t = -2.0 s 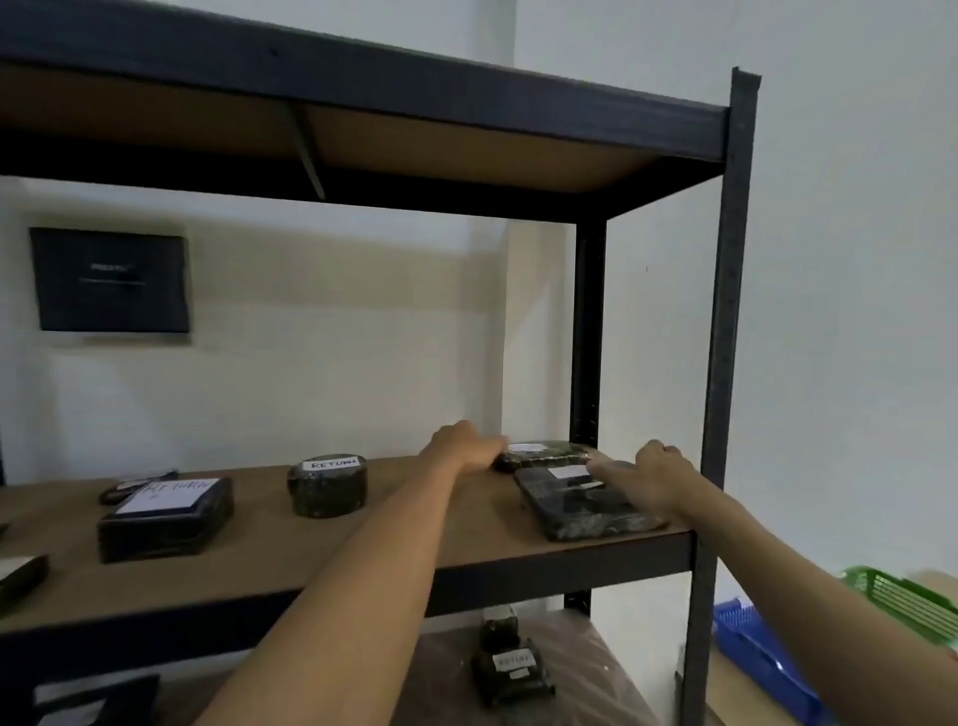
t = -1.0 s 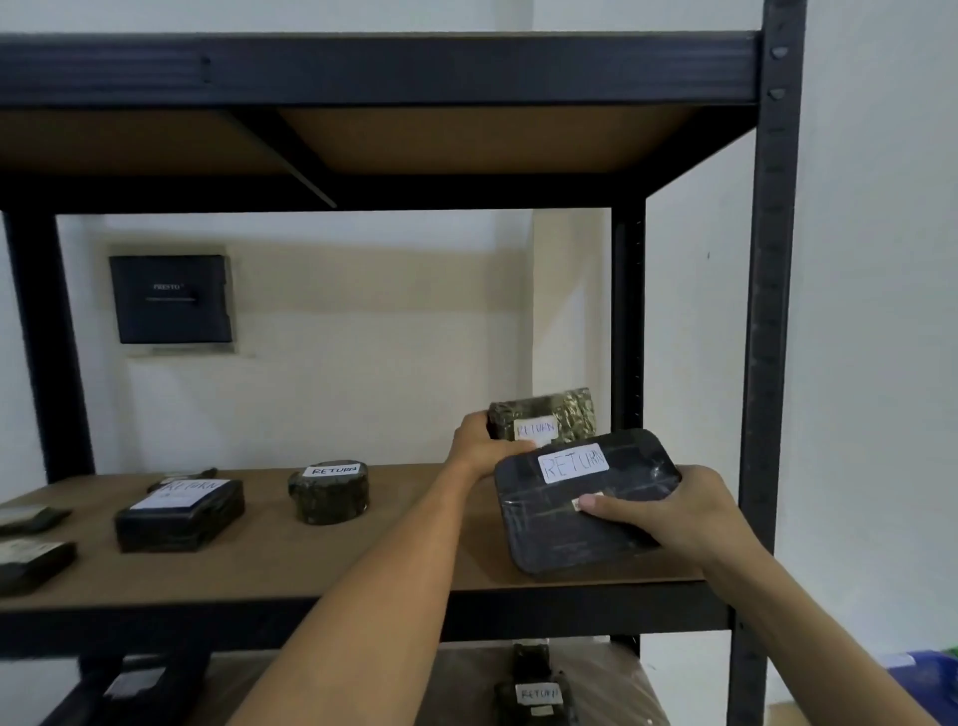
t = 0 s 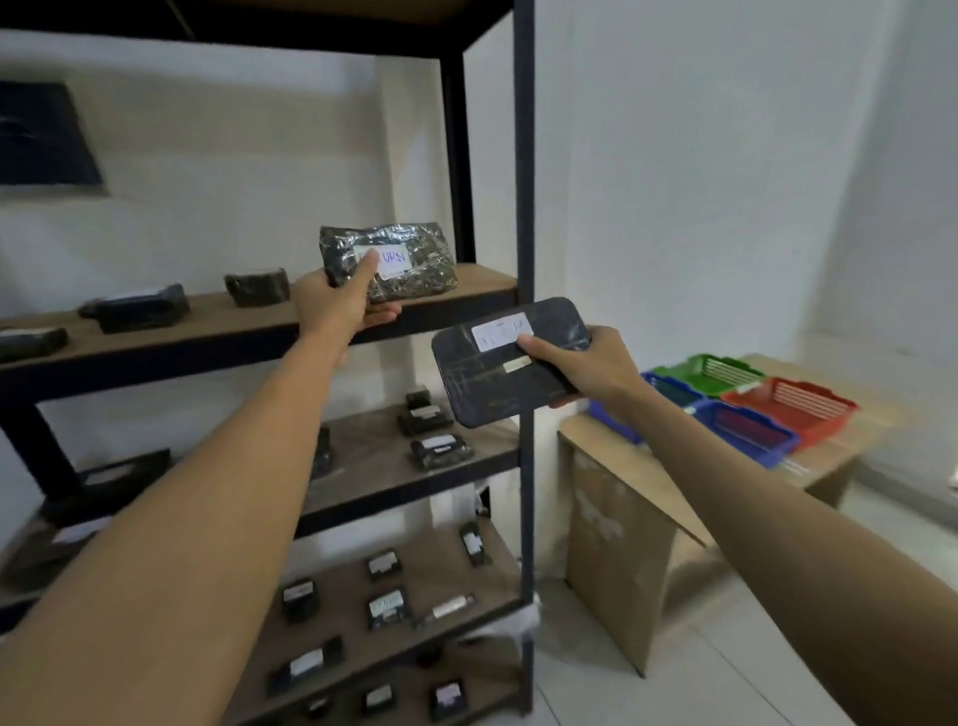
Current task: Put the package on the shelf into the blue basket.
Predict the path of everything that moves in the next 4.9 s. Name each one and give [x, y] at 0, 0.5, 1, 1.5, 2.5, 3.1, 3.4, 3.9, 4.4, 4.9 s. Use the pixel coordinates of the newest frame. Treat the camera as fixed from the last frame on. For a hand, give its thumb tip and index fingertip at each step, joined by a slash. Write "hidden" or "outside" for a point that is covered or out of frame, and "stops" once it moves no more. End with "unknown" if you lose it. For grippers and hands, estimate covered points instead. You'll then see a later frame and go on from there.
shiny olive wrapped package: [389, 262] [611, 385] [725, 420] [687, 402] [646, 395] stops
large flat black package: [512, 361] [734, 475] [892, 472] [814, 415] [705, 377] [726, 386] [720, 383] [675, 383] [666, 406] [673, 402]
left hand: [378, 255]/[374, 274] [598, 380]/[590, 394] [732, 420]/[712, 425] [691, 399]/[679, 405] [648, 388]/[644, 395] [642, 395]/[640, 408] [641, 385]/[632, 402] [661, 389]/[653, 396] [654, 414]/[648, 421] [662, 411]/[635, 417]
right hand: [519, 343]/[539, 349] [745, 455]/[756, 452] [896, 453]/[905, 441] [818, 404]/[817, 405] [707, 371]/[707, 377] [727, 382]/[728, 384] [723, 380]/[724, 381] [676, 374]/[678, 383] [666, 404]/[682, 400] [681, 390]/[687, 391]

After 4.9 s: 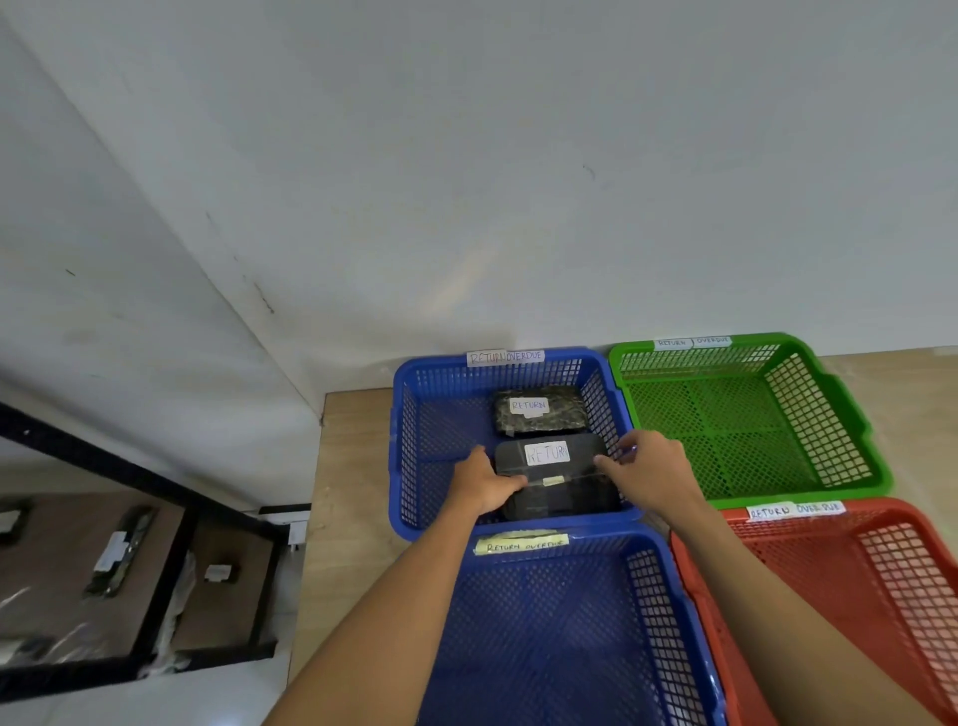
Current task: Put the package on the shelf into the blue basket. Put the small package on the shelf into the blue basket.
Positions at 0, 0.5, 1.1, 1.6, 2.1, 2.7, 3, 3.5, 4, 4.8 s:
left hand: [526, 477]/[485, 449] [520, 469]/[468, 391] outside/[384, 658] unknown
right hand: [594, 456]/[620, 456] [603, 478]/[659, 403] outside/[600, 657] unknown

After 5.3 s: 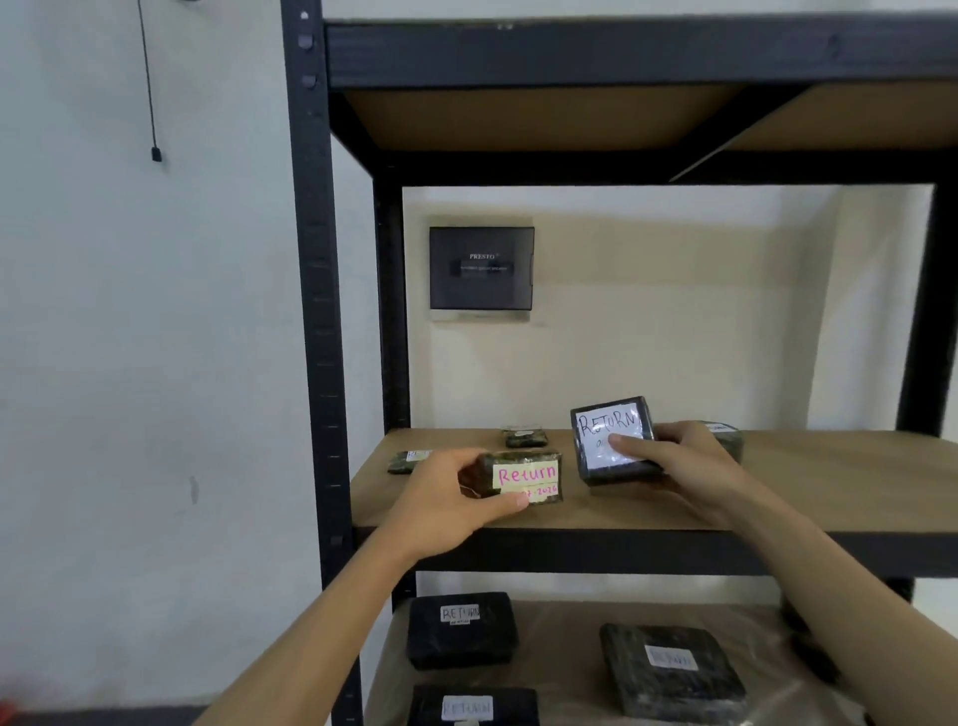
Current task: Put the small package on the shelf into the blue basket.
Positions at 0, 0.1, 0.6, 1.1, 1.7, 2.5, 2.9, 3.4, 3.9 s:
small package with pink-lettered label: [522, 477] [531, 471] [878, 676] outside outside outside outside outside outside
square black box with white label: [614, 440] [635, 434] outside hidden outside outside outside outside outside
left hand: [525, 499]/[515, 458] [540, 488]/[531, 453] [890, 689]/[881, 666] outside outside outside outside outside outside
right hand: [613, 441]/[613, 436] [632, 436]/[632, 434] outside unknown

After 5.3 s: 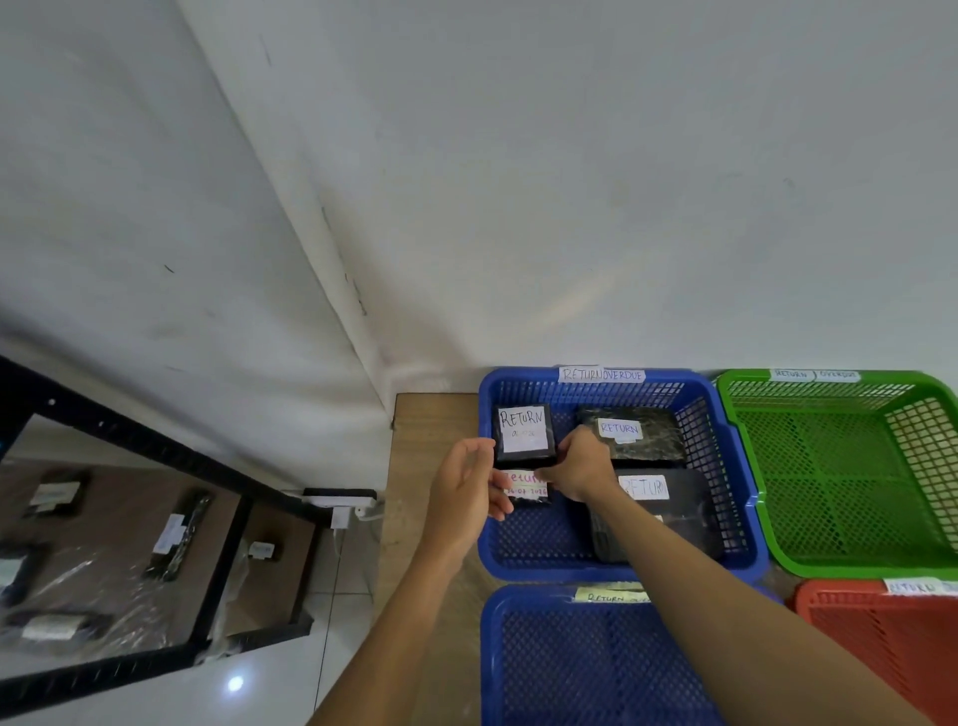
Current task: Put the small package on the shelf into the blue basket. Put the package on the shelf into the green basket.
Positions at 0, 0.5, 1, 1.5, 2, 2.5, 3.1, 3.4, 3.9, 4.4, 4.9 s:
left hand: [489, 446]/[498, 444] [491, 443]/[501, 446] [487, 455]/[491, 451] [532, 514]/[508, 461] outside unknown
right hand: [536, 475]/[565, 454] [533, 468]/[557, 475] [524, 493]/[576, 447] [656, 492]/[692, 434] outside unknown

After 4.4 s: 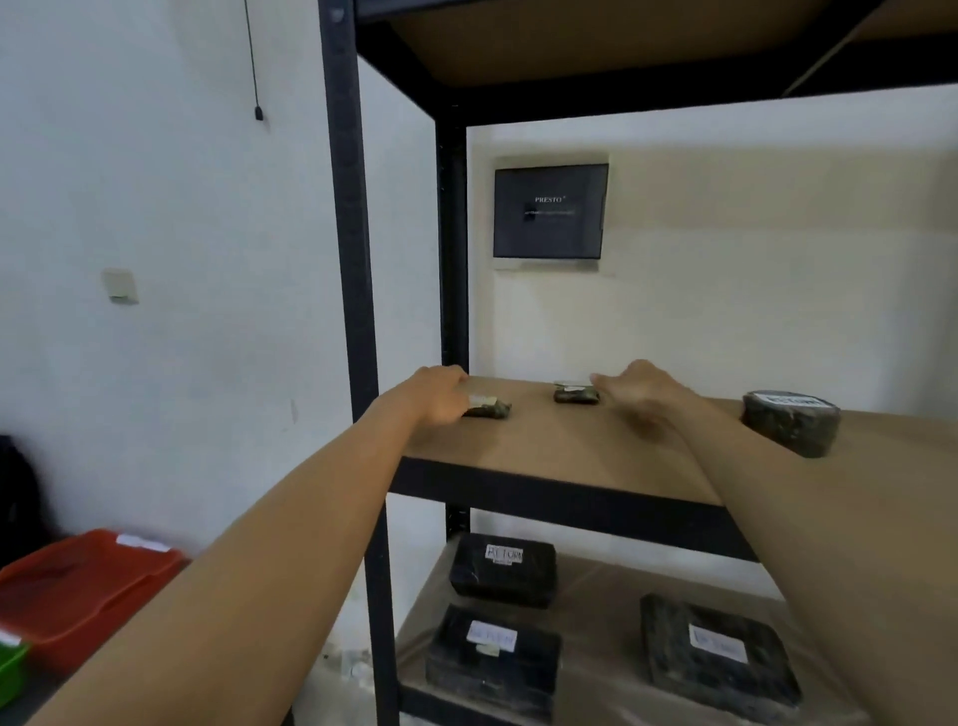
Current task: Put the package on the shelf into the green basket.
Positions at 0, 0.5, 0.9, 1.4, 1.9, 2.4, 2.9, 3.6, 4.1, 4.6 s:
thin narrow package with yellowish label: [482, 406] [483, 401] [512, 378] [767, 424] outside hidden outside outside outside outside
tiny dark package with white label: [576, 394] [572, 391] [596, 366] [914, 417] hidden hidden outside outside outside outside
left hand: [463, 396]/[463, 378] [474, 402]/[467, 390] [501, 384]/[495, 370] [751, 425]/[750, 429] outside unknown
right hand: [592, 372]/[618, 392] [563, 383]/[597, 401] [590, 367]/[601, 369] [925, 393]/[911, 421] unknown

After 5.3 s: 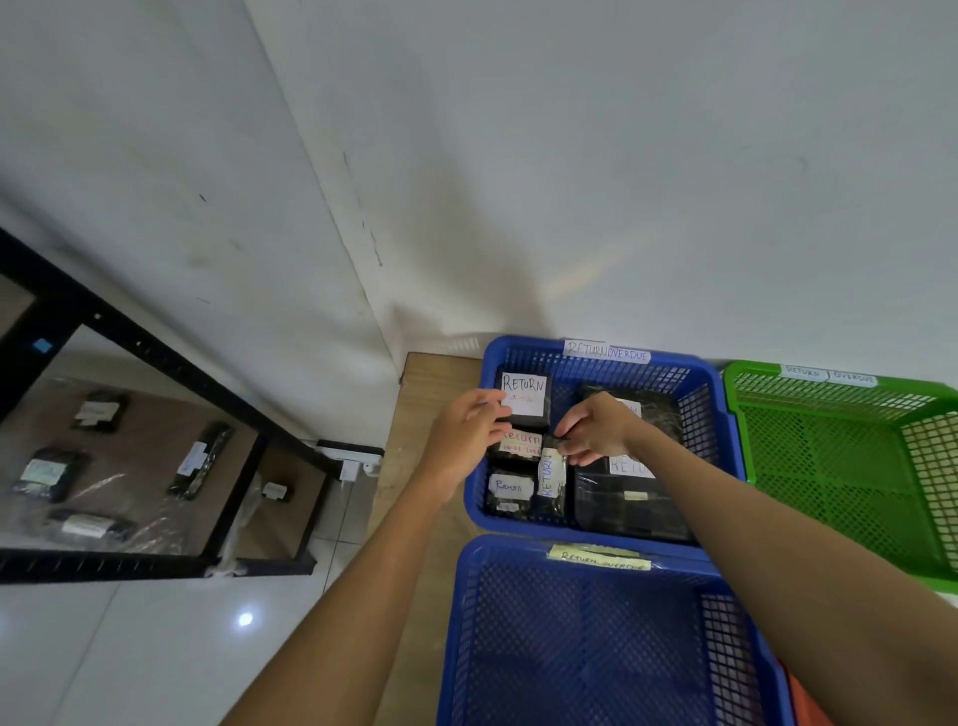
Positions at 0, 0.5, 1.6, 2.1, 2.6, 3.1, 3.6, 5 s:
left hand: [492, 405]/[504, 395] [497, 412]/[507, 403] [571, 483]/[549, 412] outside outside unknown
right hand: [566, 453]/[561, 443] [564, 450]/[572, 452] [635, 493]/[675, 425] outside outside unknown

